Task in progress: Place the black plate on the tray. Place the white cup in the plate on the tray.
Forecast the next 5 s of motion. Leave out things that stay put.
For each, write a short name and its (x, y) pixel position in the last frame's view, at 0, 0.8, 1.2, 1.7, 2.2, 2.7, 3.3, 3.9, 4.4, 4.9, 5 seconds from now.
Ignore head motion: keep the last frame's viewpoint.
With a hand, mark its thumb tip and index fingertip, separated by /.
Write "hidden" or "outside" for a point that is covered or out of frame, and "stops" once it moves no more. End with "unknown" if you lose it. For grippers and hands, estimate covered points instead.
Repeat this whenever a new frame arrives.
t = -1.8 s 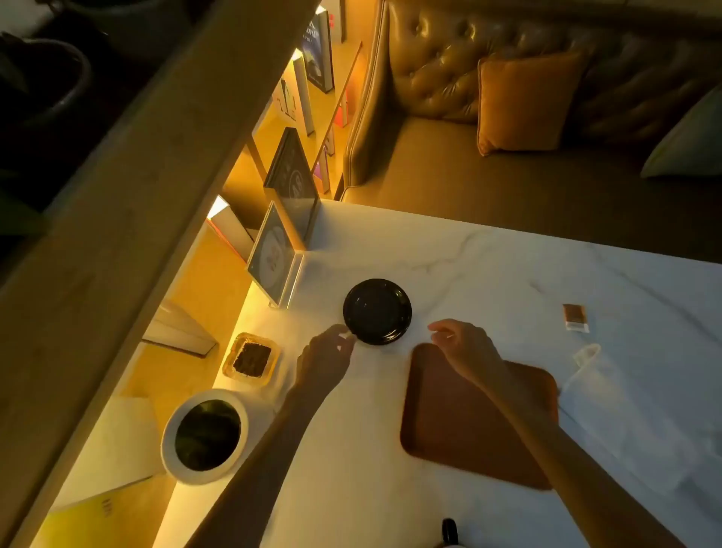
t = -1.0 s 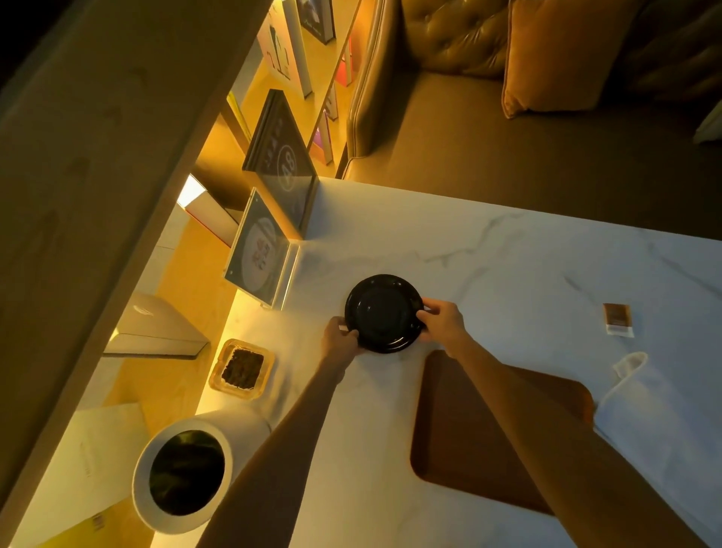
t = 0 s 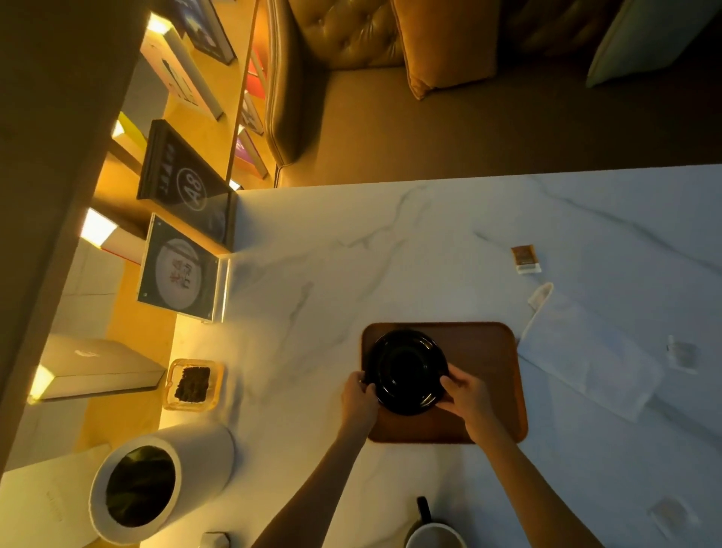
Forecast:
white cup with black handle: (434, 539) (434, 539) (434, 539) (434, 539) (434, 539) (434, 539) (434, 539) (434, 539) outside (432, 475) (424, 445)
left hand: (370, 383)/(369, 375) (369, 385)/(369, 383) (369, 385)/(370, 384) (368, 384)/(369, 383) (368, 384)/(370, 384) (345, 431)/(346, 424) outside outside/(396, 542) outside/(408, 541) (415, 499)/(407, 467) (413, 469)/(403, 435)
right hand: (440, 382)/(440, 365) (444, 369)/(445, 363) (446, 367)/(445, 363) (446, 370)/(445, 366) (447, 370)/(446, 365) (457, 447)/(461, 425) outside outside/(472, 529) outside/(451, 530) (460, 494)/(449, 459) (453, 461)/(442, 431)

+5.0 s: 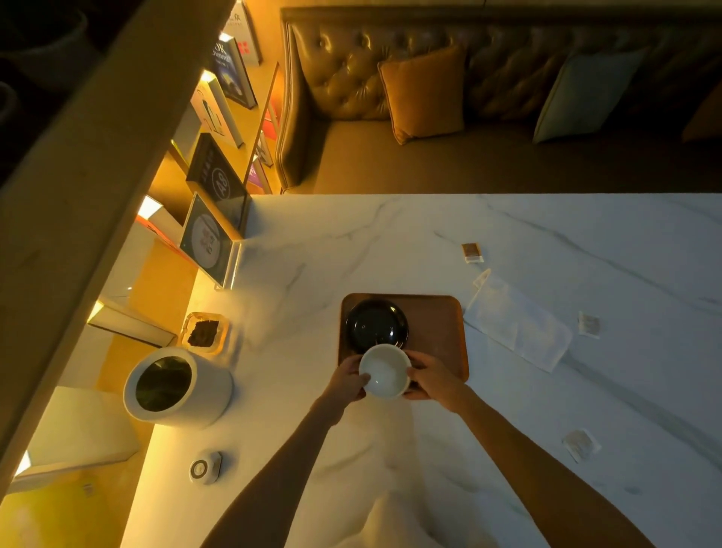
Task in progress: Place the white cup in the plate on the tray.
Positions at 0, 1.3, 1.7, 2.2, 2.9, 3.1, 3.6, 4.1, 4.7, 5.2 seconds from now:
white cup with black handle: (385, 372) (377, 330) stops
left hand: (373, 377)/(369, 360) (370, 351)/(362, 308) (378, 351)/(359, 306) (383, 353)/(358, 306) (378, 349)/(358, 303) (378, 349)/(357, 303) (362, 355)/(355, 327) (335, 422)/(329, 407) (324, 462)/(320, 440) (364, 462)/(362, 441)
right hand: (403, 372)/(398, 356) (376, 347)/(393, 304) (377, 350)/(393, 304) (380, 347)/(395, 302) (379, 346)/(395, 303) (379, 347)/(395, 303) (388, 351)/(399, 320) (423, 430)/(437, 398) (418, 472)/(432, 440) (465, 494)/(481, 470)

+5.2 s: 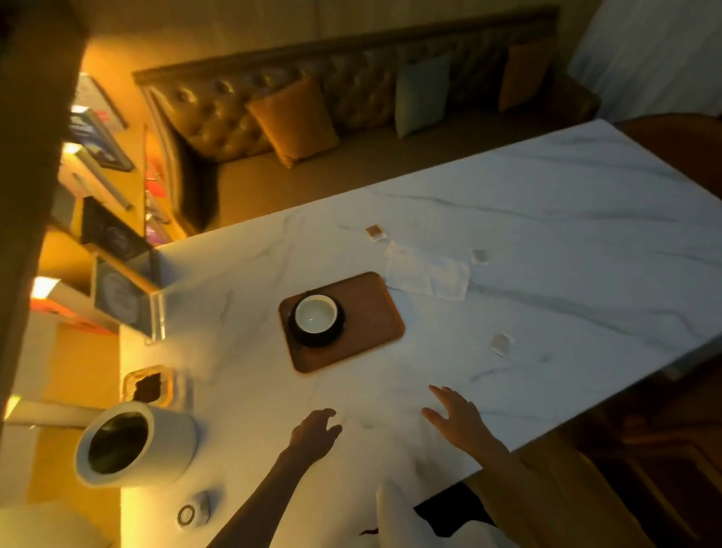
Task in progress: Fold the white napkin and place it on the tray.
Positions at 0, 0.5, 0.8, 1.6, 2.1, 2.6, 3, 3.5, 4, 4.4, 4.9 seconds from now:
white napkin: (428, 272) (428, 272) (428, 272) (429, 267) (445, 212) (378, 219) (324, 270) (349, 246) (360, 250) (370, 224) (397, 180)
left hand: (339, 425)/(333, 412) (406, 323)/(395, 315) (399, 287)/(394, 284) (403, 277)/(403, 276) (397, 186)/(399, 186) (340, 179)/(338, 172) (308, 200)/(308, 179) (333, 172)/(336, 149) (351, 178)/(356, 148) (363, 196)/(359, 174) (333, 235)/(343, 229)
right hand: (424, 407)/(432, 387) (487, 348)/(487, 348) (478, 291)/(475, 292) (469, 281)/(469, 284) (502, 152)/(496, 146) (423, 173)/(415, 162) (347, 210)/(335, 188) (357, 168)/(338, 149) (368, 191)/(354, 159) (385, 123)/(372, 113) (456, 47)/(441, 46)

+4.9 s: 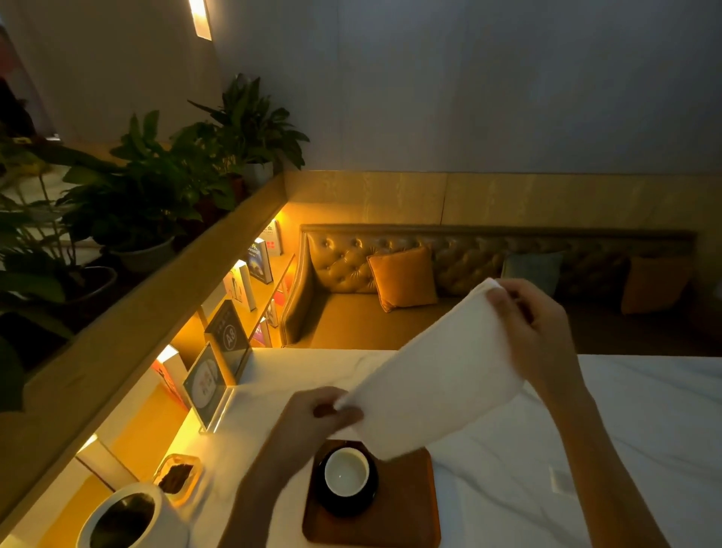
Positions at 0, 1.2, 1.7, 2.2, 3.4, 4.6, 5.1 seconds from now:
white napkin: (434, 375) (398, 375) (395, 363) (390, 354) (398, 415) (417, 411) (421, 391)
left hand: (360, 406)/(369, 404) (358, 345)/(363, 349) (404, 368)/(392, 352) (401, 385)/(394, 344) (379, 398)/(374, 376) (354, 409)/(388, 410) (386, 402)/(389, 372)
right hand: (492, 293)/(483, 286) (439, 350)/(438, 347) (410, 369)/(412, 351) (390, 380)/(394, 359) (427, 400)/(422, 380) (463, 401)/(445, 390) (450, 413)/(450, 361)

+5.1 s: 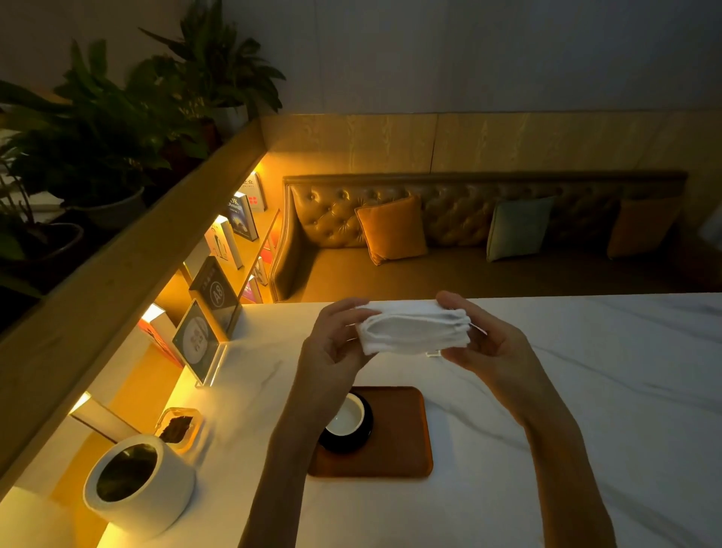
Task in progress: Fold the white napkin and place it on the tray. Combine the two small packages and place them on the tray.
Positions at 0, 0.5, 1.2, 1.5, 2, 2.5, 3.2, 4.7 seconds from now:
white napkin: (414, 330) (414, 351) (406, 402) (405, 441) (402, 448) stops
left hand: (377, 343)/(379, 312) (372, 328)/(382, 333) (376, 380)/(376, 384) (381, 425)/(382, 426) (380, 432)/(373, 428) (388, 458)/(391, 440) (394, 480)/(392, 445) (542, 530)/(540, 535)
right hand: (443, 350)/(443, 299) (442, 329)/(434, 337) (436, 389)/(432, 387) (427, 433)/(428, 434) (420, 439)/(425, 438) (416, 448)/(418, 440) (412, 444)/(415, 436) (567, 535)/(576, 540)

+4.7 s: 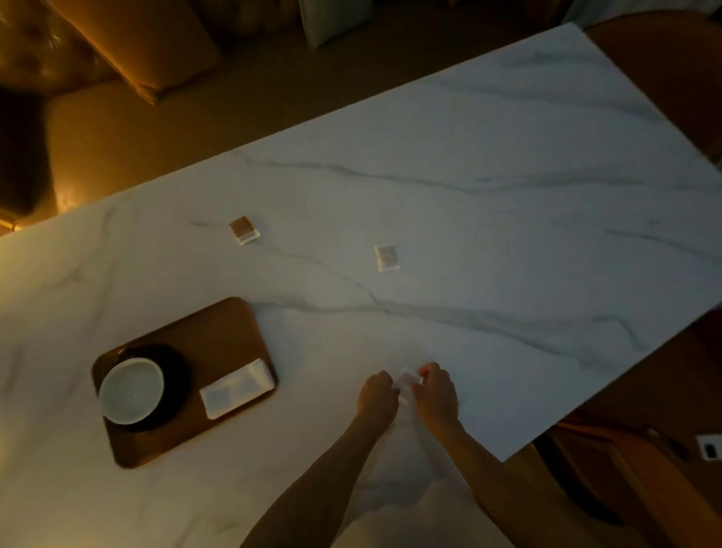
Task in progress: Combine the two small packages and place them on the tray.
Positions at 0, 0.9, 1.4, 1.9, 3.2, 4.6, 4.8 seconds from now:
small white and brown packet: (407, 384) (259, 279) (208, 264) (228, 267) (294, 302) (256, 414) (267, 449)
small white and brown packet: (244, 229) (244, 229) (242, 229) (238, 234) (295, 304) (274, 394) (271, 433)
small white and brown packet: (387, 258) (387, 258) hidden hidden (387, 255) (286, 373) (313, 374)
left hand: (392, 387)/(390, 390) (258, 278)/(256, 281) (216, 258)/(209, 263) (213, 244)/(241, 251) (307, 312)/(305, 305) (260, 392)/(255, 367) (271, 422)/(277, 394)
right hand: (412, 379)/(421, 378) (259, 274)/(257, 269) (232, 231)/(248, 214) (234, 232)/(223, 228) (381, 261)/(402, 257) (295, 399)/(304, 380) (339, 363)/(315, 355)

